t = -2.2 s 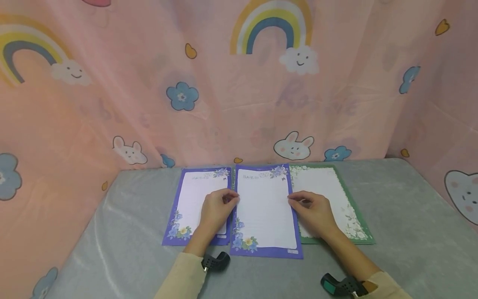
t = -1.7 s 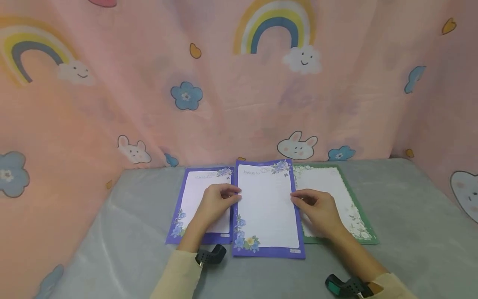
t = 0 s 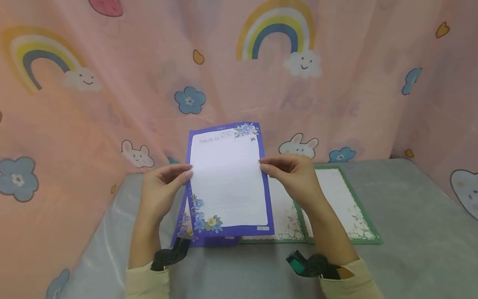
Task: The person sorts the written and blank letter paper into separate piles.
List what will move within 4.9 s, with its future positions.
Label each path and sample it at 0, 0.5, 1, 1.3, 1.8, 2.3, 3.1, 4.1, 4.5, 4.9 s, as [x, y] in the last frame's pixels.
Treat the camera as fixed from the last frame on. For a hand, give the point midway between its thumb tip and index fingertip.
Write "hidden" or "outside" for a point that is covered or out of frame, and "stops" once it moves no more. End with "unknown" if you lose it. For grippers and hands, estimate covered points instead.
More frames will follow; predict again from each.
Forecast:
purple-bordered written letter sheet: [228, 178] [220, 181] [216, 182] [215, 185] [212, 189] [209, 195] [210, 202] stops
left hand: [198, 169] [193, 168] [193, 170] [193, 172] [193, 178] [193, 182] [196, 191] [195, 195] [196, 195] [200, 195]
right hand: [269, 164] [260, 170] [254, 175] [250, 179] [244, 186] [239, 194] [240, 201] [238, 206] [235, 210] [232, 210]

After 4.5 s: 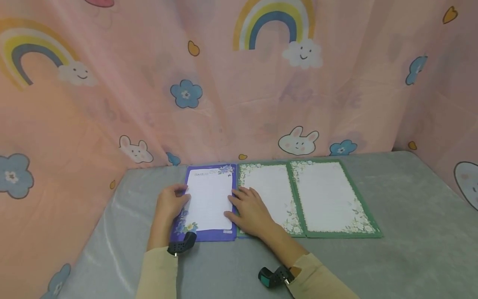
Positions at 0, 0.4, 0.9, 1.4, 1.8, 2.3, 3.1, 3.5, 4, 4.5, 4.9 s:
green-bordered blank letter sheet: [267, 198] [267, 198] [267, 198] [267, 198] [267, 198] [267, 198] [266, 198] [269, 200] [268, 198] [264, 193] [267, 187]
pile of green-bordered blank paper: [332, 197] [332, 197] [332, 197] [332, 197] [332, 197] [338, 199] [343, 203] stops
left hand: [194, 190] [198, 190] [201, 191] [237, 188] [250, 195] [252, 194] [249, 192] [250, 193] [248, 190] [246, 186] [246, 178]
right hand: [233, 205] [231, 205] [235, 205] [257, 189] [276, 184] [287, 182] [288, 180] [293, 178] [294, 176] [291, 172] [291, 172]

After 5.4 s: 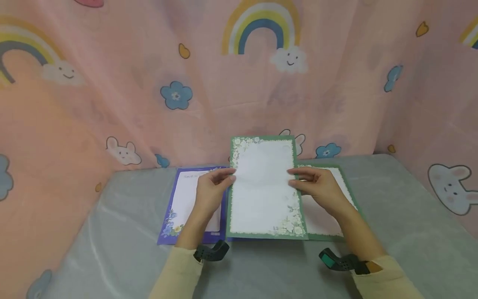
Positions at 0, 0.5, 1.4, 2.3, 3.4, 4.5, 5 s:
green-bordered blank letter sheet: [265, 186] [289, 191] [323, 191] [327, 204] [327, 202] [325, 199] [323, 196]
left hand: [242, 174] [262, 169] [296, 178] [309, 193] [308, 196] [308, 190] [306, 190]
right hand: [295, 177] [322, 172] [357, 172] [354, 186] [352, 188] [356, 188] [351, 187]

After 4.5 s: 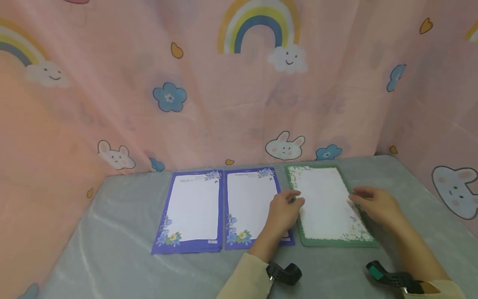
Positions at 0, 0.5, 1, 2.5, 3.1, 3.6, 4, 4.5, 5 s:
purple-bordered written letter sheet: [255, 206] [255, 206] [255, 206] [254, 207] [252, 203] [250, 200] [247, 201] [239, 199] [224, 194]
left hand: [308, 195] [307, 194] [275, 193] [238, 203] [235, 198] [231, 194] [228, 193] [220, 190] [203, 186]
right hand: [358, 191] [353, 190] [336, 186] [284, 203] [284, 201] [284, 197] [280, 200] [274, 197] [260, 191]

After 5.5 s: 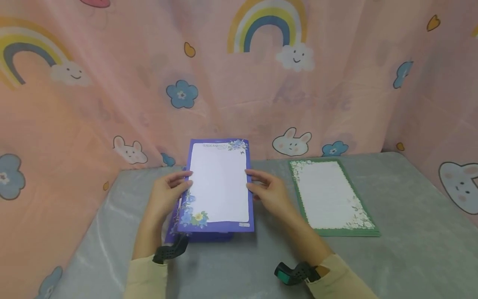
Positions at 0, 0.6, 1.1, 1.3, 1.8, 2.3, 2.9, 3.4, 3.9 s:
purple-bordered written letter sheet: [218, 183] [210, 181] [204, 189] [203, 194] [203, 197] [204, 200] stops
left hand: [199, 176] [191, 176] [186, 182] [186, 186] [186, 189] [189, 194] [189, 198] stops
right hand: [253, 177] [245, 174] [237, 185] [235, 189] [236, 195] [234, 199] [234, 203] stops

